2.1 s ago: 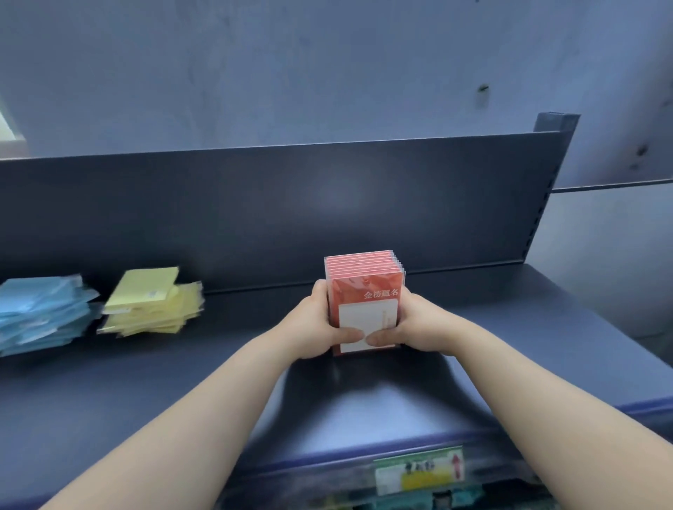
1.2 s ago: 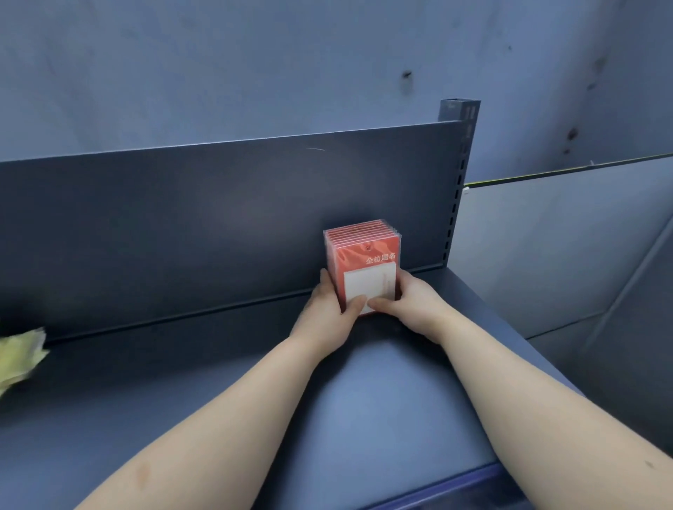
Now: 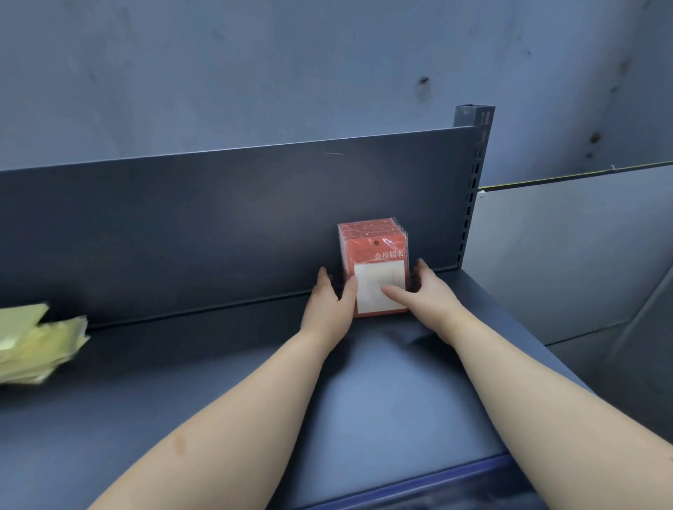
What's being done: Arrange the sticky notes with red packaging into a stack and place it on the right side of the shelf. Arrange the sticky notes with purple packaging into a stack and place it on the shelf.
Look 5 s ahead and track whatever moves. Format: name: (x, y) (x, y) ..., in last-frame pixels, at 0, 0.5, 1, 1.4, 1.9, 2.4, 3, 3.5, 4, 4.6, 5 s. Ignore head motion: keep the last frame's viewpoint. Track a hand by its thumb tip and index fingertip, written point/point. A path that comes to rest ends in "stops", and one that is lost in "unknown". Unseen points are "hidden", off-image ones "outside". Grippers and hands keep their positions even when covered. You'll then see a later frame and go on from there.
stack of purple-packaged sticky notes: hidden outside outside outside outside outside outside outside (158, 342) (264, 283) (282, 280)
left hand: (354, 275)/(322, 263) (269, 354)/(276, 331) outside outside outside outside outside outside (118, 372)/(126, 344) (240, 305)/(242, 290) (262, 310)/(242, 274)
right hand: (381, 287)/(418, 259) (254, 325)/(251, 293) outside outside outside outside outside outside (152, 379)/(160, 334) (282, 317)/(286, 285) (293, 311)/(309, 280)

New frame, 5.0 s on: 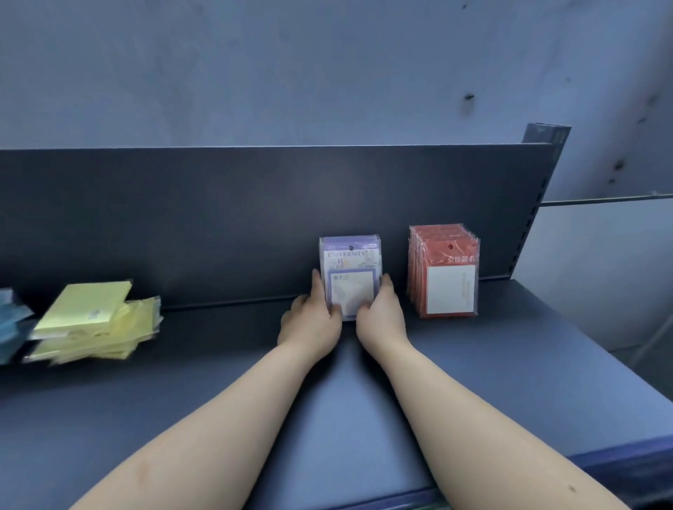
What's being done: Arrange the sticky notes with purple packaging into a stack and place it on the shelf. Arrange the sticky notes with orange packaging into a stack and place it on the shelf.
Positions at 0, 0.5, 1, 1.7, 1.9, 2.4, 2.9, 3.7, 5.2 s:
stack of orange-packaged sticky notes: outside outside outside outside outside outside outside outside (278, 327)
left hand: (334, 304)/(313, 268) (338, 310)/(320, 277) (337, 311)/(320, 280) (168, 361)/(177, 331) (18, 383)/(20, 350) outside outside outside (286, 339)/(268, 294)
right hand: (367, 307)/(376, 279) (369, 306)/(387, 272) (365, 307)/(391, 269) (259, 361)/(256, 339) (97, 399)/(105, 361) outside outside outside (295, 356)/(303, 291)

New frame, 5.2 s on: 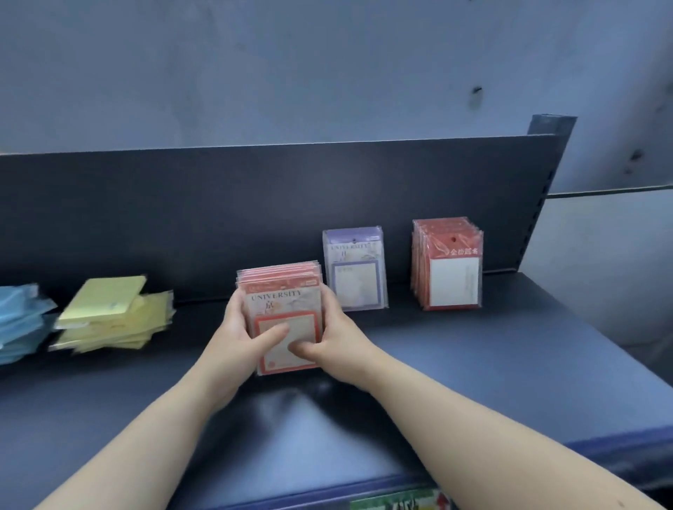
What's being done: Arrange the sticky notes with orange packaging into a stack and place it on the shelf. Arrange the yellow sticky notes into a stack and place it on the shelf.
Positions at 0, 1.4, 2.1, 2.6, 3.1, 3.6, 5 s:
stack of orange-packaged sticky notes: (283, 319) (282, 277) (281, 275) (281, 280) (277, 275) (278, 274) (273, 275)
left hand: (290, 329)/(272, 286) (268, 305)/(246, 270) (290, 312)/(243, 271) (300, 318)/(240, 266) (298, 313)/(238, 260) (294, 312)/(232, 268) (67, 315)/(93, 311)
right hand: (299, 346)/(306, 283) (300, 310)/(316, 269) (304, 307)/(314, 261) (341, 324)/(350, 315) (342, 322)/(351, 301) (340, 321)/(346, 297) (102, 291)/(143, 284)

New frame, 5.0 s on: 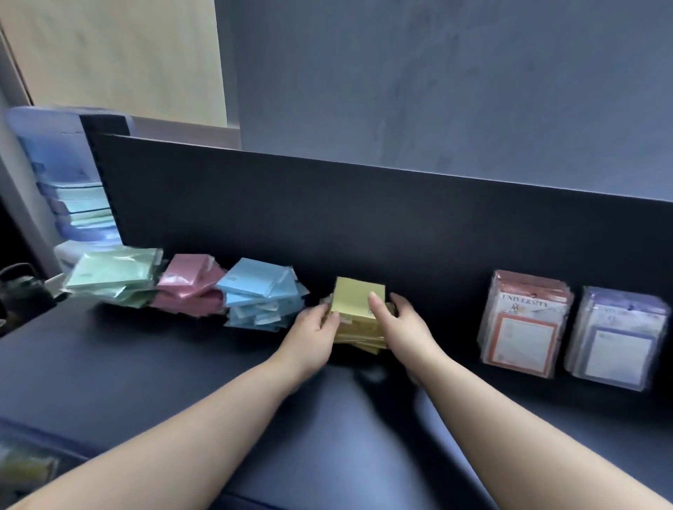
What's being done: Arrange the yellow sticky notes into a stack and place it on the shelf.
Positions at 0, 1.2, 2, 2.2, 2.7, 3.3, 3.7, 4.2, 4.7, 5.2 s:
stack of yellow sticky notes: (357, 329) (354, 324) (349, 334) (347, 339) (345, 339) (344, 338) (345, 337) (333, 343) (336, 343) (326, 340)
large yellow sticky note pack: (357, 298) (316, 469) stops
small yellow sticky note pack: hidden (332, 388) (340, 404) stops
small yellow sticky note pack: hidden (335, 334) (327, 391) stops
square yellow sticky note pack: hidden hidden hidden hidden hidden hidden hidden (361, 315) (413, 282) (362, 354)
left hand: (339, 309)/(347, 308) (336, 363)/(320, 306) (329, 344)/(331, 311) (333, 336)/(331, 323) (332, 330)/(328, 310) (334, 336)/(332, 314) (340, 342)/(324, 295) (328, 349)/(321, 335) (342, 353)/(335, 324) (327, 334)/(333, 318)
right hand: (369, 295)/(381, 293) (377, 330)/(370, 335) (363, 340)/(367, 332) (410, 314)/(396, 320) (393, 352)/(389, 337) (381, 334)/(385, 312) (400, 319)/(386, 322) (373, 333)/(383, 304) (432, 289)/(434, 270) (361, 372)/(377, 313)

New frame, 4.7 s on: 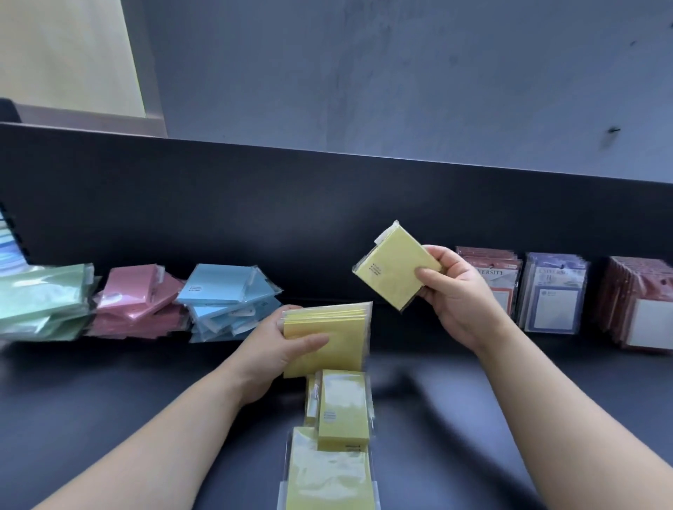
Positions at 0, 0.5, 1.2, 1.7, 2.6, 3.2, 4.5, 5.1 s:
stack of yellow sticky notes: (327, 339) (316, 337) (388, 291) (384, 290) stops
large yellow sticky note pack: (328, 476) (328, 476) (328, 476) (328, 476) (328, 476) (328, 476) (364, 418) (403, 347)
small yellow sticky note pack: (344, 407) (344, 407) (344, 407) (344, 407) (333, 369) (320, 345) (324, 350) (326, 352)
small yellow sticky note pack: (312, 400) (312, 400) (312, 400) (312, 400) (312, 400) (385, 331) (363, 358) (363, 358)
square yellow sticky note pack: (397, 266) (353, 345) (402, 301) (404, 301) (416, 308) stops
left hand: (336, 347)/(319, 319) (328, 329)/(317, 314) (360, 263)/(350, 269) (360, 256)/(361, 273) (324, 350)/(317, 337) (306, 326)/(310, 326) (315, 327)/(314, 328) (316, 327)/(317, 327)
right hand: (413, 271)/(414, 252) (353, 363)/(358, 302) (403, 316)/(404, 281) (398, 318)/(416, 282) (339, 391)/(346, 318) (400, 351)/(393, 305) (370, 463)/(343, 401) (408, 326)/(399, 315)

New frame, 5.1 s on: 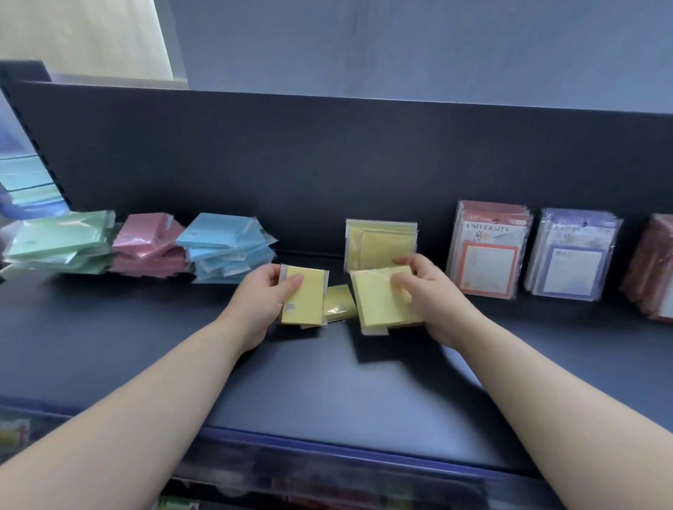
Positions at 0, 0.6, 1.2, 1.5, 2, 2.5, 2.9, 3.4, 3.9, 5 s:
large yellow sticky note pack: (385, 298) (389, 273) (383, 262) (383, 261) (386, 250) stops
small yellow sticky note pack: (305, 297) (305, 299) (304, 301) (304, 301) (297, 295) (290, 288) (349, 278) (401, 271) (393, 269) (393, 259)
small yellow sticky note pack: (339, 303) (339, 303) (339, 303) (339, 303) (339, 303) (341, 299) (376, 289) (403, 253) (395, 257) hidden
left hand: (300, 274)/(302, 275) (301, 278)/(303, 277) (302, 279)/(303, 278) (303, 279)/(304, 278) (293, 272)/(298, 272) (277, 265)/(293, 263) (336, 254)/(347, 256) (397, 265)/(364, 222) (377, 284)/(368, 243) (287, 239)/(291, 211)
right hand: (390, 277)/(384, 267) (406, 277)/(403, 266) (398, 273)/(413, 268) (388, 280)/(402, 252) (341, 300)/(341, 268) (342, 321)/(352, 287) (341, 315)/(360, 276) (396, 285)/(408, 257) (391, 285)/(408, 255) (339, 287)/(332, 251)

